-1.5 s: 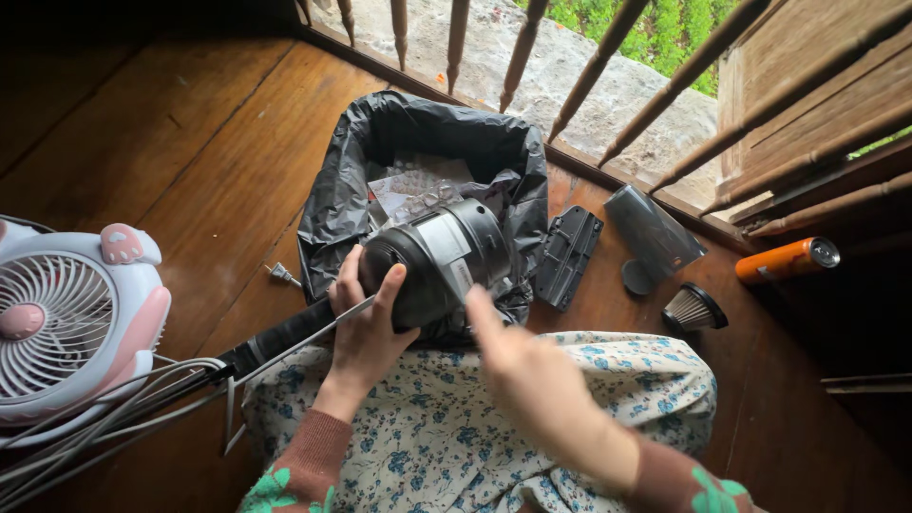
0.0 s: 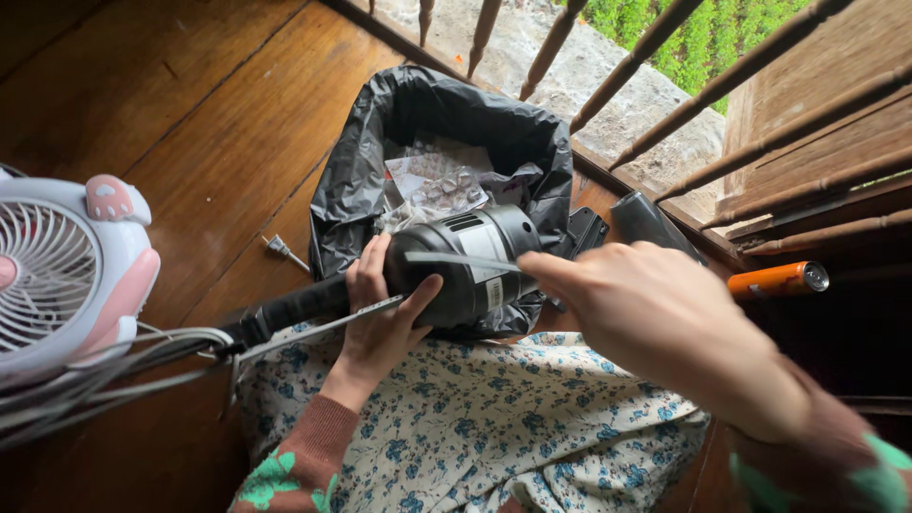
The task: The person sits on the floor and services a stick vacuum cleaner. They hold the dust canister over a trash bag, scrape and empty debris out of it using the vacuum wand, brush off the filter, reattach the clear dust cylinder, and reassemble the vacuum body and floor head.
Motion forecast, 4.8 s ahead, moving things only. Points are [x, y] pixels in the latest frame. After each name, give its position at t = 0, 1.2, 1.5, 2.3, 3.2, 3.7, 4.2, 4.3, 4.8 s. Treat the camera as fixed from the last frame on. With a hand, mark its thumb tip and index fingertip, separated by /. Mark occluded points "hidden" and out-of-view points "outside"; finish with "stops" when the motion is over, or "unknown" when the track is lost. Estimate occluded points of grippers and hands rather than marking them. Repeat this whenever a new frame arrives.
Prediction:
black vacuum cleaner body: [449, 269] [453, 301] [462, 298] [523, 288] [573, 275] [562, 275] [574, 275] [572, 272] [600, 268]
black crevice cleaning brush: [477, 262] [494, 260] [537, 314] [653, 311] [645, 305] [635, 315] [684, 284] [681, 286] [690, 278]
left hand: [431, 322]/[439, 276] [436, 346]/[441, 311] [445, 353]/[450, 315] [506, 335]/[513, 303] [549, 322]/[563, 280] [537, 322]/[555, 283] [554, 326]/[550, 278] [559, 329]/[539, 271] [598, 341]/[532, 241]
right hand: [568, 289]/[536, 271] [558, 278]/[542, 264] [609, 353]/[586, 324] [681, 373]/[681, 341] [663, 368]/[680, 331] [653, 367]/[671, 330] [694, 336]/[679, 304] [694, 340]/[675, 311] [699, 326]/[677, 320]

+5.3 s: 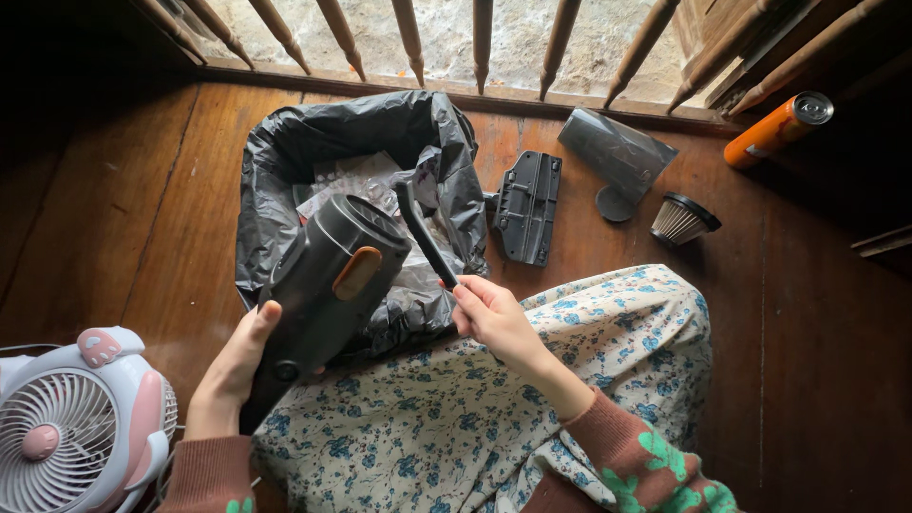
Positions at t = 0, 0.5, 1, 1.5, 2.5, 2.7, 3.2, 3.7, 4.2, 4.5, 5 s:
black vacuum cleaner body: [325, 285] [302, 294] [295, 310] [275, 315] [282, 285] [271, 292] [263, 286] [273, 282] [265, 296] [257, 295] [252, 299]
black crevice cleaning brush: [430, 251] [344, 211] [366, 237] [354, 236] [383, 276] [375, 272] [386, 270] [375, 254] [371, 248] [365, 260] [348, 265]
left hand: [275, 300]/[307, 305] [270, 296]/[288, 294] [278, 318]/[254, 307] [352, 309]/[327, 285] [343, 297]/[311, 281] [337, 294]/[309, 284] [332, 288]/[308, 279] [339, 288]/[317, 281] [334, 294]/[311, 287] [327, 295]/[304, 289] [323, 298]/[300, 290]
right hand: [457, 290]/[439, 289] [363, 271]/[367, 250] [346, 310]/[357, 291] [347, 302]/[351, 291] [416, 300]/[422, 302] [409, 294]/[412, 295] [420, 293]/[424, 296] [413, 273]/[415, 264] [417, 264]/[440, 266] [409, 263]/[417, 255] [391, 277]/[409, 275]

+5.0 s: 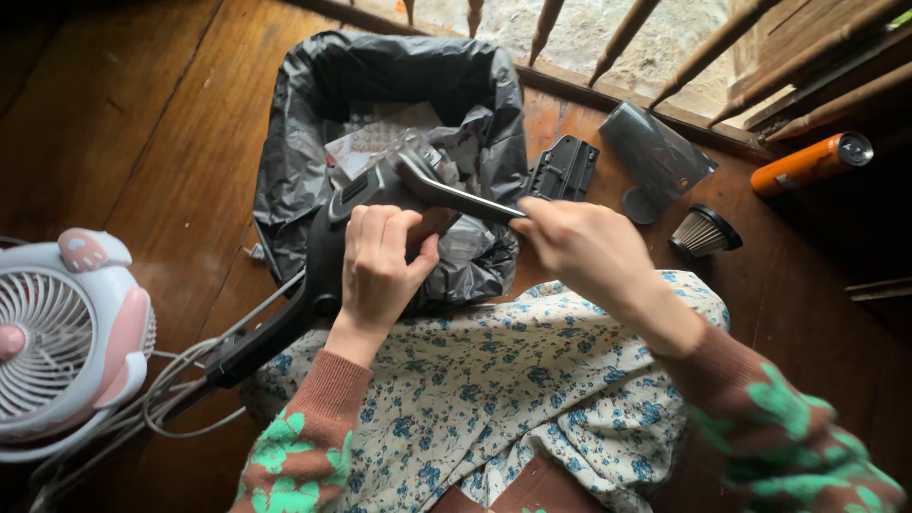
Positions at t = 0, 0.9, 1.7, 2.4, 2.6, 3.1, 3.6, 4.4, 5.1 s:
black vacuum cleaner body: [359, 221] [378, 214] [403, 218] [386, 226] [380, 221] [384, 217] [388, 223] [381, 215] [387, 214]
black crevice cleaning brush: [470, 204] [493, 212] [510, 248] [487, 250] [472, 226] [440, 239] [457, 257] [474, 258] [496, 178]
left hand: [427, 235]/[415, 220] [440, 231]/[428, 217] [441, 256]/[396, 167] [406, 247]/[379, 153] [399, 238]/[370, 146] [402, 234]/[369, 141] [404, 241]/[378, 154] [393, 230]/[374, 152] [393, 228]/[374, 150]
right hand: [518, 224]/[533, 227] [538, 236]/[541, 236] [542, 281]/[544, 282] [523, 286]/[525, 274] [502, 263]/[508, 258] [443, 282]/[447, 310] [473, 308]/[469, 323] [498, 300]/[502, 299] [510, 225]/[513, 235]

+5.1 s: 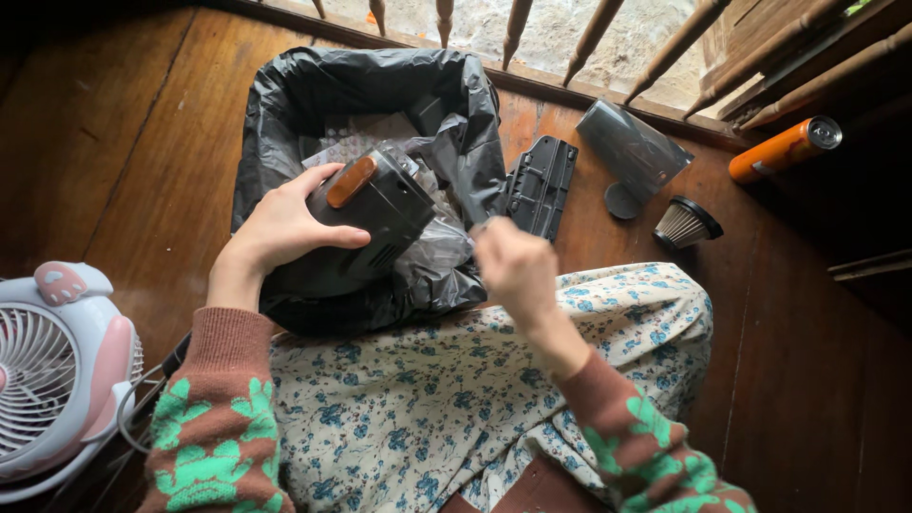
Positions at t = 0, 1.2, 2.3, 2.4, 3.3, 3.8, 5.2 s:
black vacuum cleaner body: [356, 228] [360, 222] [339, 207] [334, 204] [291, 211] stops
black crevice cleaning brush: [463, 185] [486, 182] [428, 255] [430, 243] [341, 255] [338, 251] [337, 226]
left hand: [362, 243]/[339, 164] [363, 237]/[338, 159] [352, 196]/[324, 144] [345, 194]/[310, 151] [313, 266]/[244, 185] stops
right hand: [481, 232]/[484, 241] [492, 222]/[486, 246] [461, 295]/[476, 300] [456, 282]/[479, 283] [412, 292]/[390, 275] [407, 283]/[393, 271] [392, 282]/[383, 274]

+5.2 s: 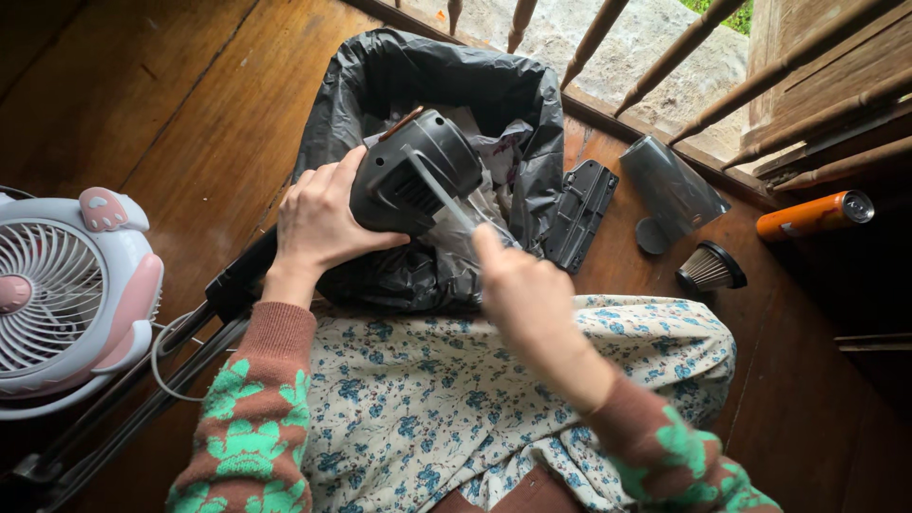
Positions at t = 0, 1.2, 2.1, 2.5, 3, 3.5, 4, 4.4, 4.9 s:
black crevice cleaning brush: [449, 201] [463, 222] [457, 230] [439, 241] [479, 245] [479, 239] [473, 240] [487, 215] [463, 223]
right hand: [489, 263]/[483, 254] [505, 285]/[501, 254] [496, 280]/[493, 258] [492, 288]/[487, 263] [512, 296]/[508, 279] [510, 298]/[508, 280] [508, 297]/[505, 281] [524, 278]/[517, 249] [494, 267]/[503, 259]

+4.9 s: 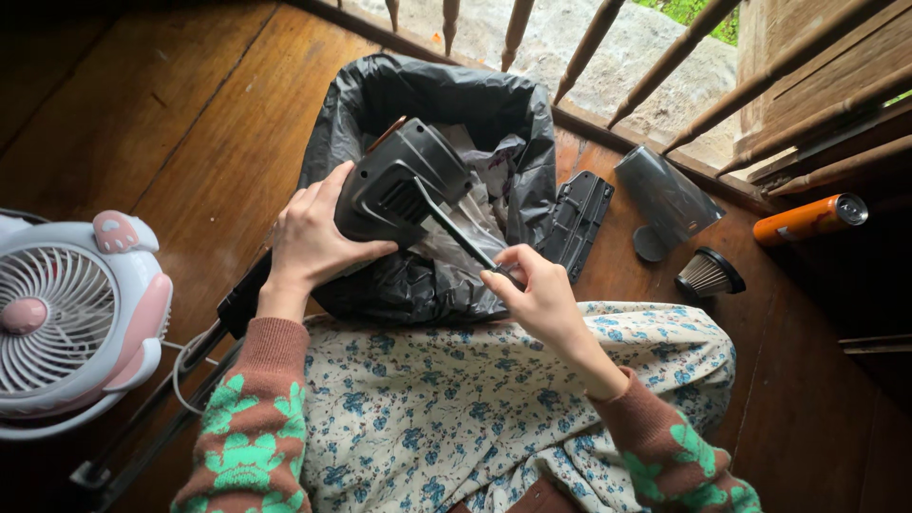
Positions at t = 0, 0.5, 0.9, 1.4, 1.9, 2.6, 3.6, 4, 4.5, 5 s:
black vacuum cleaner body: [390, 191] [411, 215] [419, 228] [409, 241] [427, 238] [416, 211] [438, 216] [446, 216] [450, 219] [444, 223]
black crevice cleaning brush: [459, 235] [513, 136] [518, 119] [537, 110] [557, 119] [576, 145] [456, 253] [487, 233] [495, 237] [487, 247]
left hand: [393, 247]/[349, 161] [414, 272]/[363, 181] [437, 288]/[389, 198] [357, 280]/[367, 266] [418, 302]/[385, 213] [410, 286]/[357, 200] [443, 293]/[380, 197] [449, 291]/[388, 196] [454, 297]/[394, 202] [451, 299]/[391, 205]
right hand: [489, 276]/[499, 269] [481, 173]/[482, 191] [464, 169]/[475, 180] [492, 195]/[528, 185] [521, 166]/[504, 167] [522, 186]/[541, 202] [507, 323]/[495, 272] [526, 309]/[516, 264] [540, 310]/[529, 264] [540, 321]/[518, 272]

